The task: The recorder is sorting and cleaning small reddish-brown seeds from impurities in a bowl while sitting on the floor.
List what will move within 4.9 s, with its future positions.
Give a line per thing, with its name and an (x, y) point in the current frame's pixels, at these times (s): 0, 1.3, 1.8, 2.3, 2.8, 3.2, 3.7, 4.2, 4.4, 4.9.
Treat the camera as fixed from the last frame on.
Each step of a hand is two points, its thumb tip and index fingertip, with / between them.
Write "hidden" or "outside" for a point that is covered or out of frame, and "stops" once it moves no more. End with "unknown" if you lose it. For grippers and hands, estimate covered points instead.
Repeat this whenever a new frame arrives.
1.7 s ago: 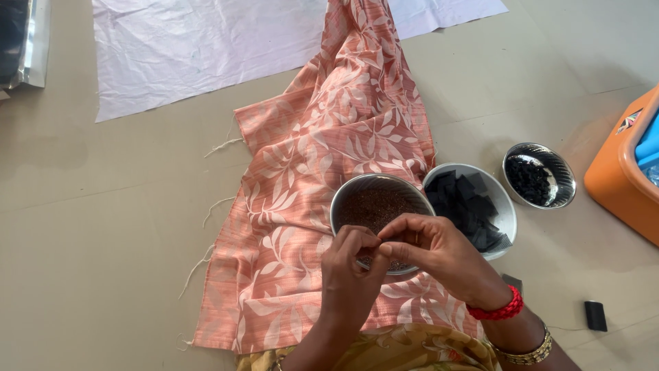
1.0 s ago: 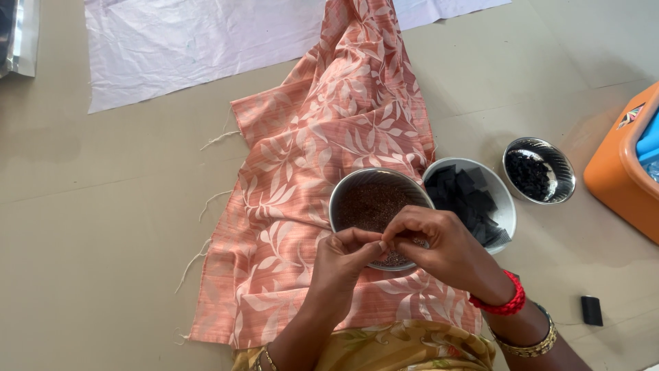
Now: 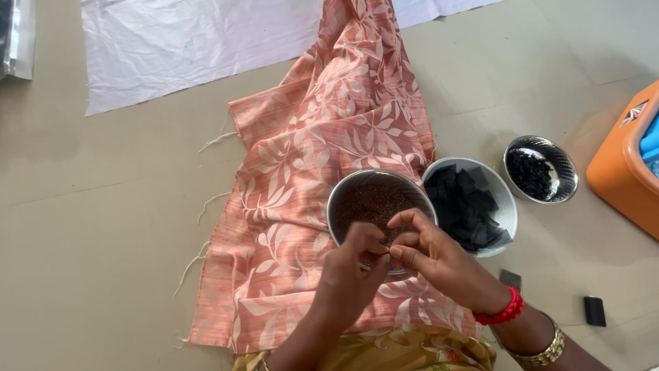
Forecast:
black fabric square: (387, 248) (393, 230) (404, 246) hidden hidden hidden hidden hidden hidden hidden
black fabric square: hidden hidden hidden hidden hidden hidden (458, 219) (441, 195) (383, 227) (356, 216)
left hand: (387, 258)/(378, 237) (375, 231)/(386, 225) (399, 263)/(404, 250) (387, 242)/(389, 243) (376, 243)/(378, 229) (378, 246)/(381, 239) (378, 245)/(381, 239) (379, 228)/(375, 219) (368, 208)/(354, 186) (346, 210)/(351, 213)
right hand: (393, 252)/(389, 231) (399, 240)/(400, 216) (409, 242)/(401, 228) (400, 245)/(401, 224) (485, 176)/(484, 169) (458, 197)/(461, 192) (454, 221)/(455, 206) (447, 198)/(443, 189) (391, 219)/(381, 214) (372, 208)/(366, 193)

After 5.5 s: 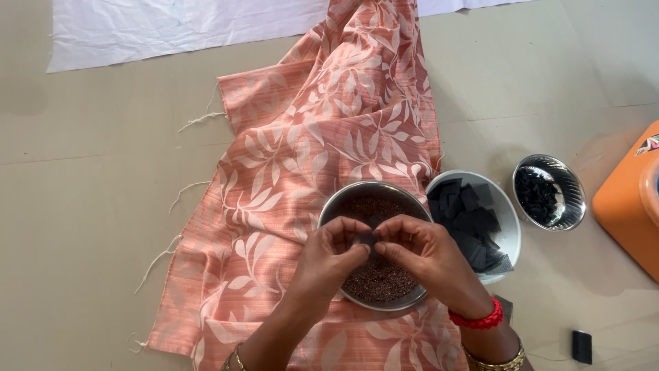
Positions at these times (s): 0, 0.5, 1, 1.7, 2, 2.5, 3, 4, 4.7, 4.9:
black fabric square: (369, 242) (373, 242) (362, 241) (366, 250) (379, 259) (384, 267) (383, 270) (393, 259) (390, 265) (394, 265)
black fabric square: hidden hidden (374, 229) (361, 215) stops
left hand: (368, 250)/(368, 235) (366, 235)/(363, 237) (349, 233)/(358, 228) (355, 242)/(366, 237) (367, 250)/(380, 247) (377, 254)/(390, 250) (376, 258)/(392, 256) (382, 265)/(382, 260) (386, 263)/(387, 256) (388, 263)/(383, 257)
right hand: (381, 248)/(374, 242) (396, 241)/(392, 231) (404, 243)/(392, 233) (399, 256)/(393, 247) (410, 257)/(401, 247) (405, 266)/(393, 252) (410, 294)/(396, 259) (408, 266)/(407, 255) (400, 273)/(394, 259) (400, 271)/(392, 255)

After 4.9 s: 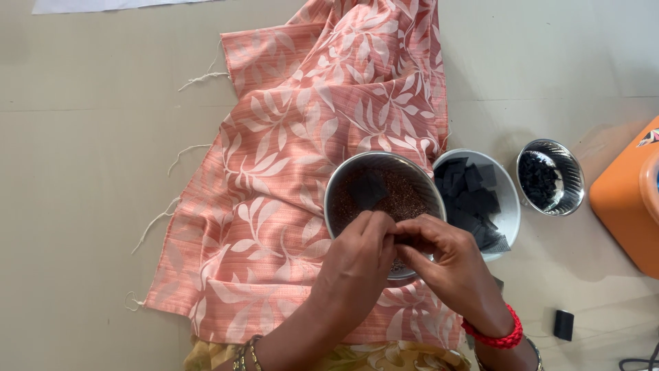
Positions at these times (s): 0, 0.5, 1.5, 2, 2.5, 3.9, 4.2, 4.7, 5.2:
left hand: (393, 238)/(389, 232) (398, 246)/(397, 230) (390, 242)/(392, 235) (383, 246)/(385, 241) (393, 251)/(390, 245) (389, 257)/(383, 248) (405, 284)/(413, 276) (385, 254)/(385, 248) (382, 238)/(390, 238)
right hand: (403, 248)/(396, 231) (417, 245)/(407, 232) (409, 245)/(401, 234) (412, 258)/(396, 239) (410, 247)/(407, 242) (399, 259)/(390, 232) (415, 255)/(402, 234) (387, 277)/(392, 236) (399, 252)/(403, 229)

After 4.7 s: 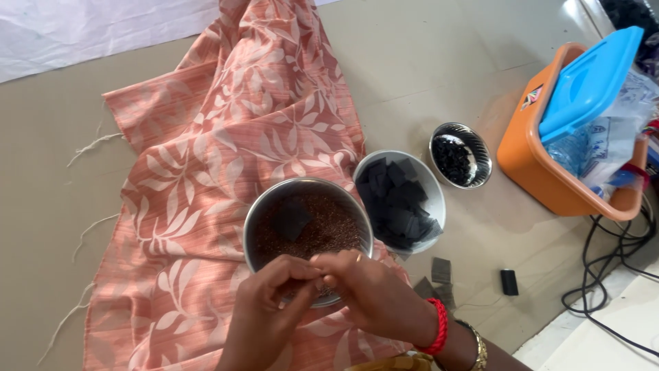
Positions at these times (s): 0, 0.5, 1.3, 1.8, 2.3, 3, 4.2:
black fabric square: (290, 220) (290, 220) (290, 220) (290, 220) (303, 232) (308, 234) (309, 233)
left hand: (315, 285)/(315, 278) (307, 270)/(319, 266) (319, 271)/(311, 240) (280, 253)/(278, 237) (287, 241)/(275, 223) (294, 231)/(306, 239) (301, 230)/(312, 224)
right hand: (322, 309)/(314, 267) (326, 281)/(323, 257) (400, 189)/(403, 175) (323, 221)/(312, 202) (323, 223)/(315, 217) (335, 226)/(332, 217) (329, 237)/(324, 233)

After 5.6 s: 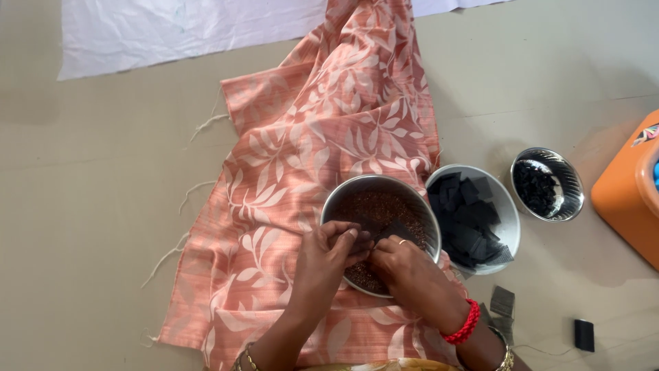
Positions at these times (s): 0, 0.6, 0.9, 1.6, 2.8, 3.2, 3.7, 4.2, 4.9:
black fabric square: (359, 244) (368, 252) (371, 256) (372, 255) stops
left hand: (352, 229)/(360, 229) (359, 241)/(371, 239) (364, 245)/(376, 244) (361, 242)/(372, 242) (358, 253)/(366, 249) (362, 256)/(369, 254) (362, 254)/(370, 251) (363, 255)/(373, 254) (367, 246)/(371, 248)
right hand: (381, 272)/(371, 266) (399, 253)/(390, 244) (395, 255)/(378, 239) (385, 271)/(379, 245) (391, 265)/(385, 255) (393, 263)/(389, 256) (392, 266)/(389, 260) (394, 261)/(391, 254) (393, 260)/(392, 250)

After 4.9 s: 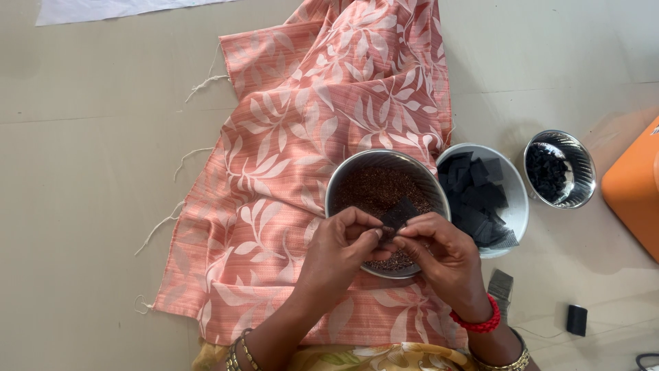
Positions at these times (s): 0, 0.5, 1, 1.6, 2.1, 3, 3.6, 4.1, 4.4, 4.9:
black fabric square: (387, 236) (388, 242) (392, 241) (393, 236) (392, 240) (401, 231) (406, 237) (402, 240) (393, 231) hidden
left hand: (378, 229)/(381, 230) (380, 238)/(384, 239) (382, 237)/(387, 237) (390, 246)/(389, 236) (385, 242)/(388, 235) (398, 247)/(393, 223) (397, 242)/(394, 231) (391, 241)/(391, 235) (394, 239)/(388, 233) (385, 244)/(386, 239)
right hand: (403, 244)/(403, 234) (398, 251)/(396, 241) (403, 244)/(402, 240) (404, 245)/(404, 236) (401, 247)/(394, 240) (412, 235)/(403, 227) (411, 239)/(402, 231) (412, 239)/(397, 235) (401, 237)/(395, 234) (404, 252)/(394, 244)

